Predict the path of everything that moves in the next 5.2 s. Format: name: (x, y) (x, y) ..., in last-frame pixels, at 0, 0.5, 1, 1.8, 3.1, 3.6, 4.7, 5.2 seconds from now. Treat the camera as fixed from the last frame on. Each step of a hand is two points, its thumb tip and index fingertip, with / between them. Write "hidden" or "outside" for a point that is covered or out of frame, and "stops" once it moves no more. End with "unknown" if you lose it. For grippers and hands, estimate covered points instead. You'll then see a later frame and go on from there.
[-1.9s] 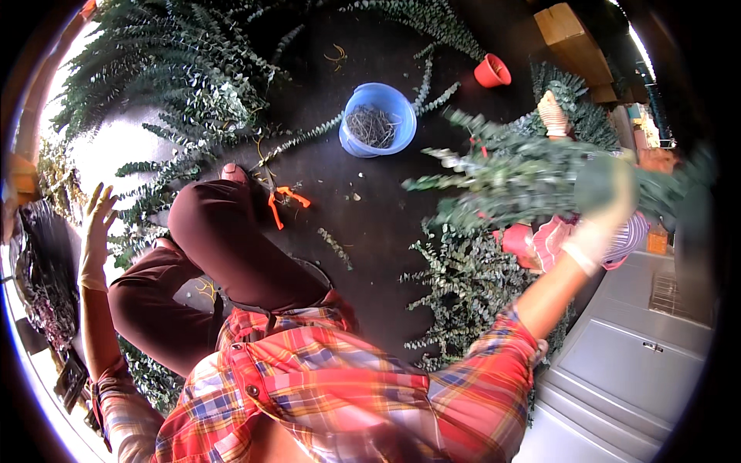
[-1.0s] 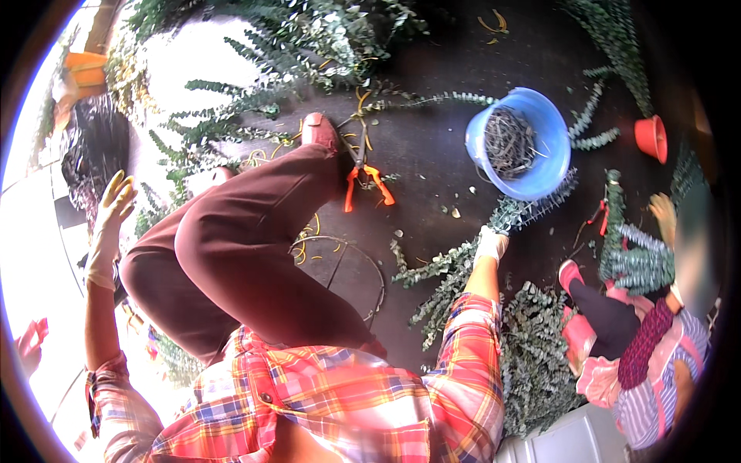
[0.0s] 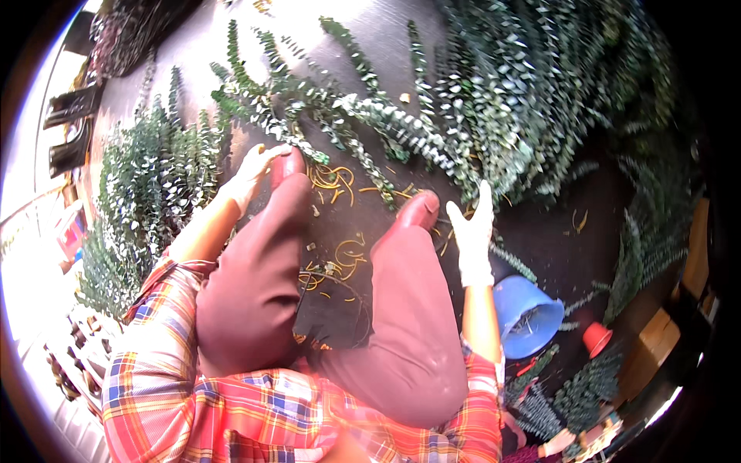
thick bunch of loose eucalyptus stems: (359, 110) (359, 110) (359, 110) (419, 122) (330, 117) (358, 94) (362, 96) (320, 99)
short eucalyptus stem: (266, 116) (262, 118) (263, 121) (279, 122) (269, 124) (244, 125) (243, 93) hidden
left hand: (284, 149)/(260, 146) (271, 125)/(270, 120) (261, 116)/(259, 113) (275, 111)/(283, 108) (276, 124)/(278, 119) (250, 112)/(250, 112) (258, 96)/(261, 94) (322, 94)/(319, 83)
right hand: (450, 205)/(486, 182) (437, 153)/(454, 136) (428, 116)/(462, 99) (427, 180)/(435, 171) (342, 138)/(377, 94) (345, 121)/(357, 109) (349, 125)/(354, 117) (316, 134)/(316, 130)

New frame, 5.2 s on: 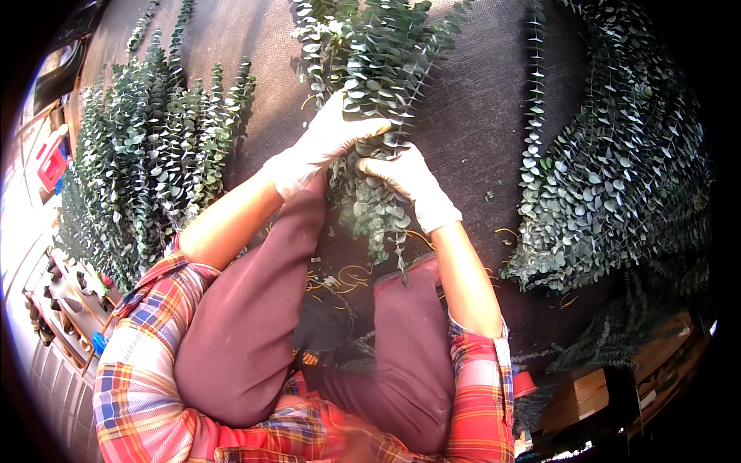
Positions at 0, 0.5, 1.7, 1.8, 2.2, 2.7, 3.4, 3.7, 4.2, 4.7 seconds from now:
thick bunch of loose eucalyptus stems: (380, 116) (294, 105) (394, 97) (363, 78) (220, 131) (188, 136) (196, 137) hidden hidden hidden
small bunch of eucalyptus stems: hidden hidden hidden (423, 102) (488, 178) (513, 199) (533, 139) (496, 129) (441, 166) (409, 172)
left hand: (389, 124)/(387, 94) (303, 94)/(297, 80) (410, 132)/(408, 45) (375, 97)/(373, 39) (224, 134)/(193, 93) (187, 156)/(155, 146) (213, 170)/(185, 159) (357, 130)/(362, 102) (440, 175)/(459, 148) (433, 191)/(446, 176)
right hand: (362, 165)/(361, 152) (300, 153)/(321, 122) (415, 82)/(416, 69) (406, 63)/(407, 52) (470, 155)/(472, 145) (507, 182)/(512, 177) (529, 152)/(549, 145) (475, 170)/(477, 162) (425, 233)/(431, 213) (409, 231)/(421, 213)

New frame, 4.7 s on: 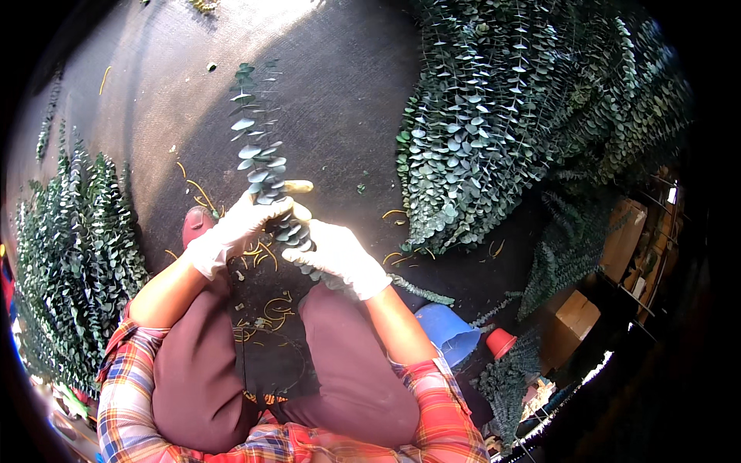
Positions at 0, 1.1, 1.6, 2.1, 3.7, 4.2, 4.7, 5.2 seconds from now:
small bunch of eucalyptus stems: (274, 197) (264, 173) (261, 189) (261, 189) (306, 211) (283, 198) (249, 204) (258, 202)
long eucalyptus stem: hidden (344, 183) (344, 183) (348, 155) (367, 197) (384, 193) (428, 148) (85, 128)
left hand: (293, 203)/(306, 187) (287, 185)/(292, 170) (274, 171)/(287, 158) (276, 184)/(284, 159) (324, 263)/(336, 248) (301, 197)/(313, 189) (250, 187)/(260, 177) (263, 186)/(279, 174)
right hand: (293, 247)/(302, 229) (291, 193)/(288, 160) (379, 198)/(400, 176) (357, 189)/(361, 170) (325, 219)/(334, 194) (396, 170)/(380, 158) (616, 7)/outside outside

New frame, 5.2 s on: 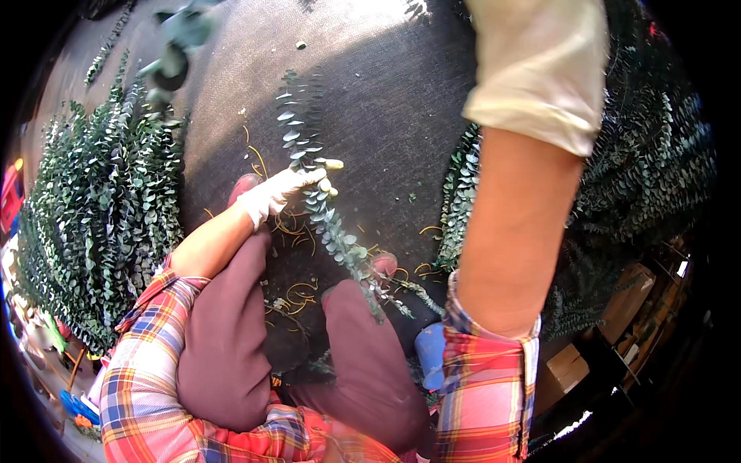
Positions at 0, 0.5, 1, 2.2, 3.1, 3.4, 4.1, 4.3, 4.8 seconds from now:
small bunch of eucalyptus stems: (313, 185) (291, 136) (322, 162) (307, 168) (319, 149) (315, 130) (310, 146) (316, 153) (316, 162)
long eucalyptus stem: (174, 58) (133, 123) (216, 110) stops
long eucalyptus stem: hidden hidden (491, 146) (416, 182) (334, 144) (328, 125) hidden hidden hidden
left hand: (323, 171)/(337, 165) (309, 164)/(321, 164) (345, 154)/(357, 150) (322, 153)/(333, 140) (332, 141)/(348, 130) (324, 129)/(351, 120) (333, 153)/(339, 122) (335, 145)/(337, 125) (340, 157)/(347, 144)
right hand: outside (199, 84)/(214, 64) (486, 154)/(498, 149) (415, 197)/(411, 194) (333, 203)/(340, 175) (329, 209)/(339, 180) (320, 219)/(332, 190) (375, 185)/(386, 161) (442, 165)/(450, 163)

